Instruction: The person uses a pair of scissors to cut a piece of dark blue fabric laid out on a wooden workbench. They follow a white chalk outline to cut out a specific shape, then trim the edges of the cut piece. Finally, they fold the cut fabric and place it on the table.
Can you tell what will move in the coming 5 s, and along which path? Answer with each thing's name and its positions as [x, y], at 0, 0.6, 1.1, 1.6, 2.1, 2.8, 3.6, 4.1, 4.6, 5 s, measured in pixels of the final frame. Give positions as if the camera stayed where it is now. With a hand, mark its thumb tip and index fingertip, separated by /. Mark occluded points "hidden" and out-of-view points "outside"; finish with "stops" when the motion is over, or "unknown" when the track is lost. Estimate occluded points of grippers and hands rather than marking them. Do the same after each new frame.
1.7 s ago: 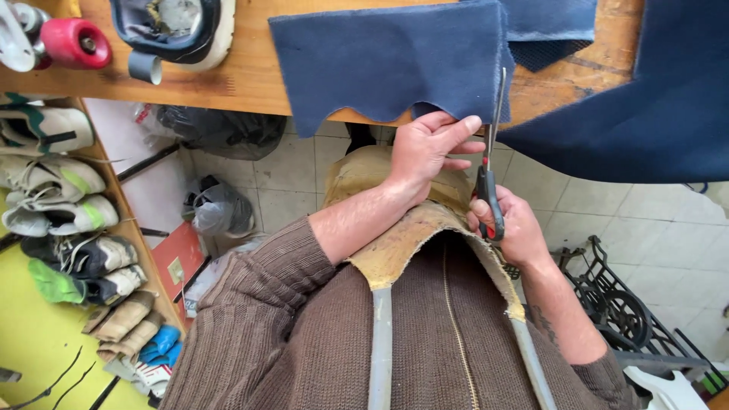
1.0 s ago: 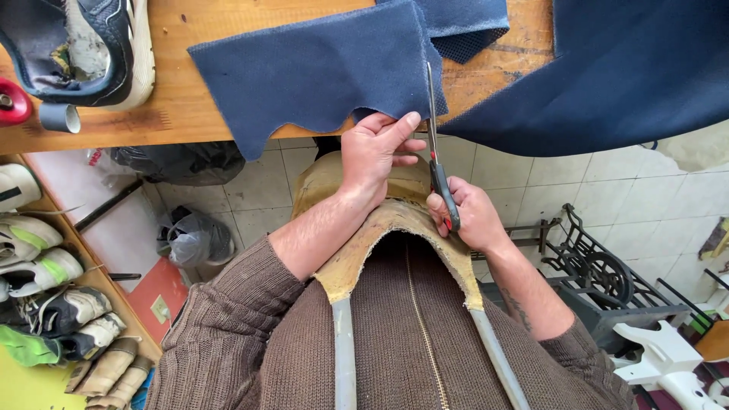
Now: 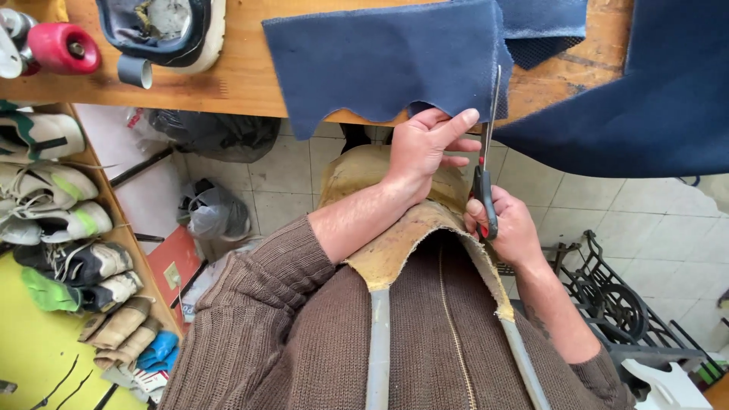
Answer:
scissors with red and black handles: [484, 163] [486, 159] [485, 159] [488, 149] [488, 146] [496, 135] [498, 124] [499, 115] [534, 108] [589, 144]
blue fabric piece with wavy edge: [385, 63] [374, 70] [374, 71] [376, 75] [378, 77] [383, 80] [385, 78] [387, 80] [389, 77] [449, 88]
left hand: [474, 115]/[467, 111] [474, 124]/[464, 125] [471, 126]/[460, 123] [469, 134]/[457, 131] [469, 135]/[458, 133] [469, 141]/[460, 139] [468, 143]/[462, 139] [466, 145]/[463, 139] [461, 151]/[452, 139] [413, 142]/[436, 147]
right hand: [467, 199]/[472, 211] [465, 197]/[471, 205] [467, 198]/[474, 210] [467, 188]/[473, 202] [467, 186]/[474, 200] [470, 175]/[479, 192] [473, 164]/[484, 181] [476, 159]/[488, 172] [499, 153]/[501, 162] [538, 187]/[540, 187]

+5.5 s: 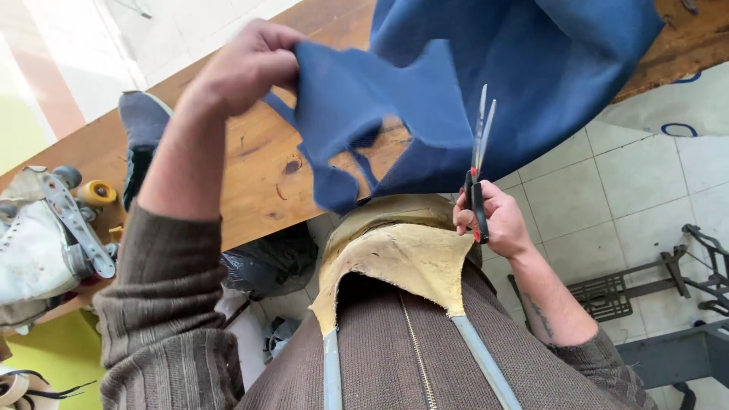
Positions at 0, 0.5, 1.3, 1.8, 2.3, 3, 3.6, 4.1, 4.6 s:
scissors with red and black handles: [475, 171] [474, 175] [399, 103] [371, 133] [340, 124] stops
blue fabric piece with wavy edge: [382, 102] [260, 86] [215, 155] stops
blue fabric scraps: [336, 171] [336, 171] [311, 146] [193, 254] [215, 282] [392, 269] [534, 232] outside [485, 282]
blue fabric piece with wavy edge: hidden hidden hidden hidden hidden hidden hidden outside [422, 189]
left hand: [293, 74]/[318, 77] [211, 83]/[197, 92] [357, 171]/[337, 132] [233, 230]/[228, 217] [261, 269]/[261, 249] [396, 236]/[406, 238] [470, 221]/[485, 213] [607, 156]/[570, 101] [431, 204]/[440, 202]
right hand: [456, 213]/[463, 206] [469, 220]/[474, 204] [411, 154]/[416, 143] [377, 167]/[393, 163] [297, 194]/[306, 184] [446, 245]/[450, 217] [698, 71]/outside outside [534, 191]/[508, 149]

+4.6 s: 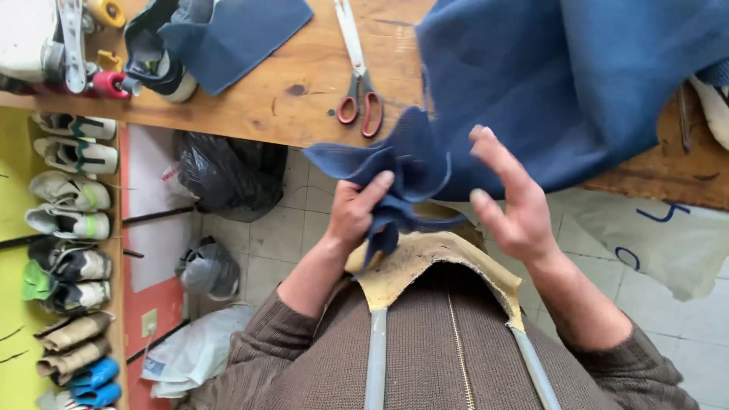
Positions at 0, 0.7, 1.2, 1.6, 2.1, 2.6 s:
blue fabric scraps: [391, 222] [226, 136] [314, 117] [456, 123] [677, 191] [644, 222]
blue fabric piece with wavy edge: [393, 157] [267, 48] stops
large dark blue fabric sheet: [547, 85] [547, 85] [547, 85] [547, 85] [571, 40] outside
left hand: [392, 167]/[400, 171] [209, 101]/[224, 95] [272, 60]/[300, 68] [456, 105]/[481, 60] [602, 66]/[541, 23] outside
right hand: [475, 193]/[475, 146] [295, 59]/outside [325, 129]/[326, 116] [485, 104]/[473, 91] [691, 159]/[686, 164] [648, 198]/[642, 189]

